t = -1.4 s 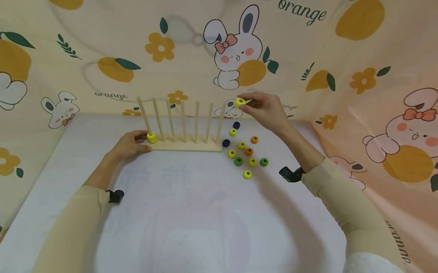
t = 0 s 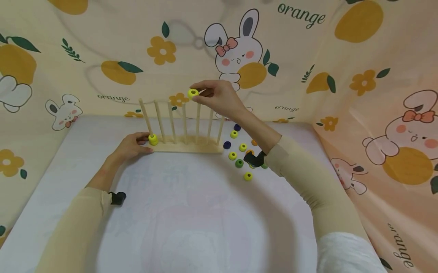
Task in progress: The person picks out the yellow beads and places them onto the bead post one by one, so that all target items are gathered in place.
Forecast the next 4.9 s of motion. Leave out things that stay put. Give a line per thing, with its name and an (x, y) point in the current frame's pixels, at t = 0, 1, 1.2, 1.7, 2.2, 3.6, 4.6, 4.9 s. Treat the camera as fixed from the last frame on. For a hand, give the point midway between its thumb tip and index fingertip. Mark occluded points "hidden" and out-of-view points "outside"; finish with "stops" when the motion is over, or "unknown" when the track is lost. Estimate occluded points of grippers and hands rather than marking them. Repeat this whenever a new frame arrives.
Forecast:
yellow bead: (194, 93) (160, 91) (155, 91) (143, 93) (139, 98) (152, 135) stops
right hand: (195, 95) (163, 92) (158, 91) (147, 94) (143, 99) (151, 89) (203, 89) (215, 92)

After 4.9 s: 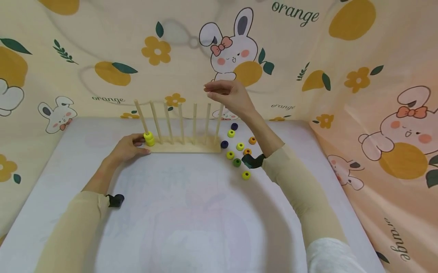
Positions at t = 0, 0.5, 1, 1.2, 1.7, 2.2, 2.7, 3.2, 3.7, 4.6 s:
right hand: (211, 91) (230, 99) (241, 115) (244, 122) (250, 137) (255, 149) (256, 157) stops

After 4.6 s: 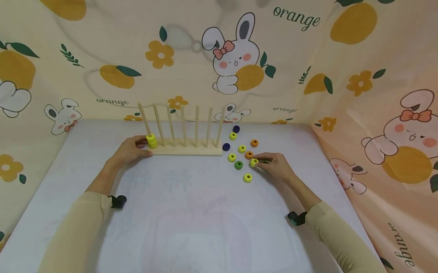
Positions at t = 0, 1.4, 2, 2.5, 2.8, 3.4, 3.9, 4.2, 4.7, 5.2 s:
yellow bead: (254, 162) (254, 143) (250, 132) (248, 124) (245, 119) (237, 109) (228, 103) (222, 101) (210, 97) (198, 95)
right hand: (258, 162) (257, 143) (254, 132) (252, 124) (249, 120) (240, 110) (232, 103) (226, 101) (214, 98) (203, 95)

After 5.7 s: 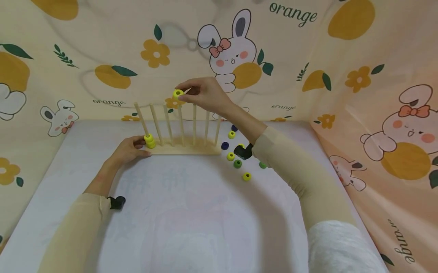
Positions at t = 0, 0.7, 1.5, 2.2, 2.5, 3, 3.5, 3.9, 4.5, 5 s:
yellow bead: (178, 94) (155, 93) (138, 97) (135, 102) (135, 104) (135, 105) (147, 135) stops
right hand: (182, 94) (160, 95) (143, 97) (139, 102) (139, 103) (140, 103) (143, 94) (158, 92) (184, 93) (202, 95)

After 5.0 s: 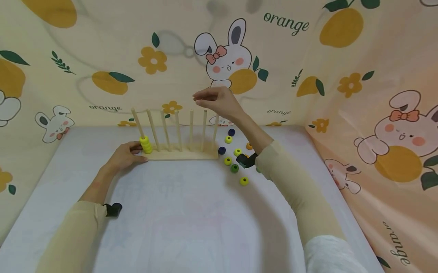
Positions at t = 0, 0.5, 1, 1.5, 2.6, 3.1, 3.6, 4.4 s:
right hand: (199, 100) (217, 104) (234, 116) (244, 132) (251, 168) (249, 178) (246, 180) (247, 176)

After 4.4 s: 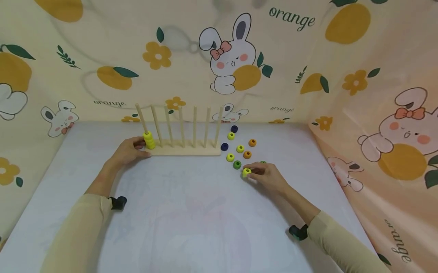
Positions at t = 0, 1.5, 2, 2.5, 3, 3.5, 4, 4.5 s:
yellow bead: (246, 172) (242, 128) (238, 116) (231, 101) (216, 96) (199, 97) (182, 96) (163, 95)
right hand: (250, 172) (246, 128) (241, 116) (234, 102) (219, 96) (201, 97) (185, 97) (166, 96)

